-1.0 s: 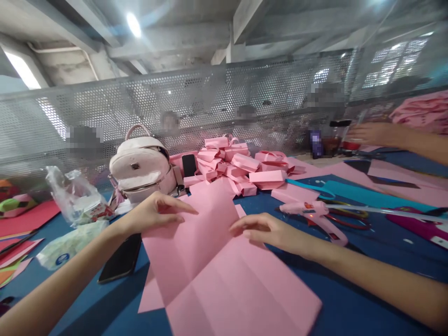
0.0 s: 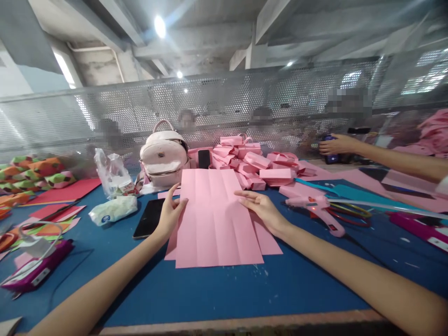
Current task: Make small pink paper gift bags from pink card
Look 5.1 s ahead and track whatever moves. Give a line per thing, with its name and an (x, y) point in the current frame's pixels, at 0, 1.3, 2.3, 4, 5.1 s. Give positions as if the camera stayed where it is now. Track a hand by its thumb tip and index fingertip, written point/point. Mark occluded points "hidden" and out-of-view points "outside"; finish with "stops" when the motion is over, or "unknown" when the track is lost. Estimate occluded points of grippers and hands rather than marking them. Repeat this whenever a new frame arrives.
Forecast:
creased pink card sheet: (213, 213) (217, 194) (226, 205) (229, 192) (224, 211)
left hand: (188, 196)/(185, 189) (185, 192)/(184, 193) (207, 164)/(208, 165) (202, 169)/(201, 168) (222, 164)/(219, 169)
right hand: (238, 199)/(234, 193) (246, 192)/(244, 182) (222, 173)/(219, 166) unknown

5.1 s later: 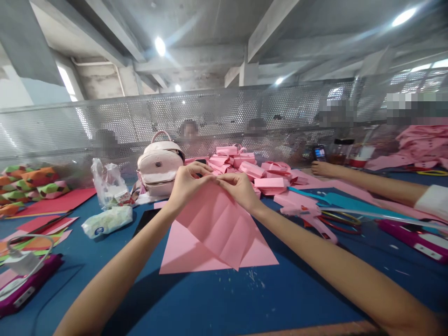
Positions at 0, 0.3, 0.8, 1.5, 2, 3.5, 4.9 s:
creased pink card sheet: (218, 220) (208, 211) (183, 190) (208, 208) (213, 196) (207, 195) (191, 186)
left hand: (216, 174)/(214, 179) (202, 163)/(200, 165) (171, 154)/(169, 157) (203, 184)/(201, 182) (203, 180)/(200, 177) (209, 174)/(205, 173) (172, 156)/(170, 153)
right hand: (212, 179)/(208, 181) (211, 182)/(211, 184) (213, 186)/(211, 182) (223, 173)/(222, 170) (233, 164)/(231, 162) (216, 179)/(214, 175) (224, 175)/(223, 171)

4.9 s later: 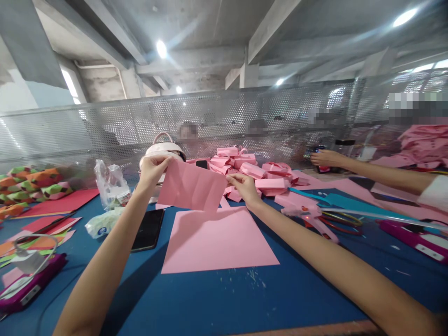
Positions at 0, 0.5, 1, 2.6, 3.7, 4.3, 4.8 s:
creased pink card sheet: (193, 187) (193, 187) (199, 189) (206, 223) (204, 183) stops

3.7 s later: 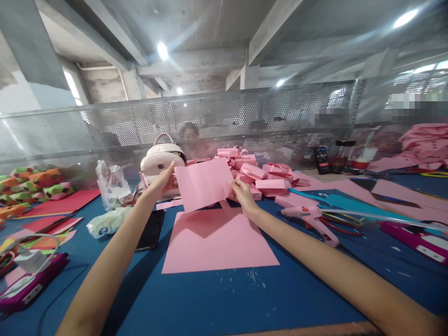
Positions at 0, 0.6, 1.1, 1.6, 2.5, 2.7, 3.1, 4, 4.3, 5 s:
creased pink card sheet: (204, 184) (205, 186) (205, 187) (210, 188) (215, 224) (214, 235) (214, 236) (209, 232) (210, 229) (211, 227)
left hand: (183, 168)/(186, 167) (189, 176)/(191, 175) (190, 178)/(190, 176) (206, 177)/(209, 160) (201, 232)/(213, 219) (201, 249)/(210, 237) (190, 256)/(200, 243) (202, 249)/(204, 246) (201, 246)/(199, 250) (196, 234)/(197, 242)

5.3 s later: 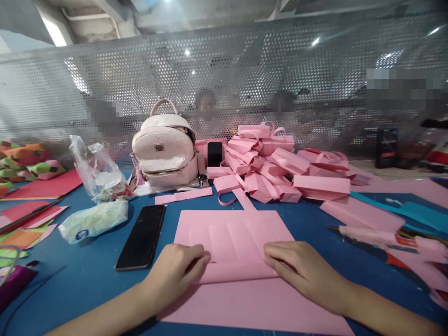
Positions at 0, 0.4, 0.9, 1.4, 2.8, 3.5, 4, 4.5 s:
left hand: (205, 255)/(195, 271) (204, 257)/(195, 272) (201, 269)/(194, 280) (199, 273)/(198, 283) (198, 274)/(196, 283) (202, 272)/(198, 284) (216, 279)/(200, 286) (220, 290)/(198, 287)
right hand: (262, 255)/(285, 270) (263, 258)/(287, 271) (264, 262)/(288, 275) (266, 255)/(292, 267) (268, 262)/(296, 272) stops

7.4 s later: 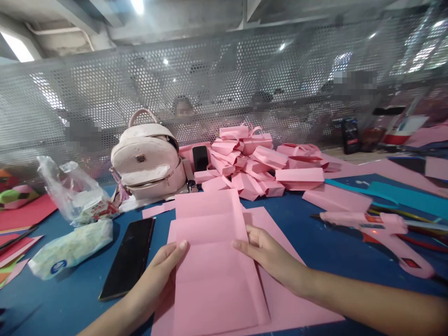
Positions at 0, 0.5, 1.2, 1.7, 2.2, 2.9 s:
creased pink card sheet: (214, 259) (216, 266) (221, 270) (218, 269) (217, 266) (217, 272)
left hand: (190, 240)/(196, 250) (192, 246)/(188, 267) (197, 252)/(190, 278) (199, 250)/(189, 275) (194, 246)/(185, 270) (197, 251)/(183, 274)
right hand: (231, 241)/(220, 234) (238, 223)/(235, 235) (249, 207)/(230, 210) (246, 207)/(236, 219) (237, 219)/(241, 235) (243, 206)/(234, 217)

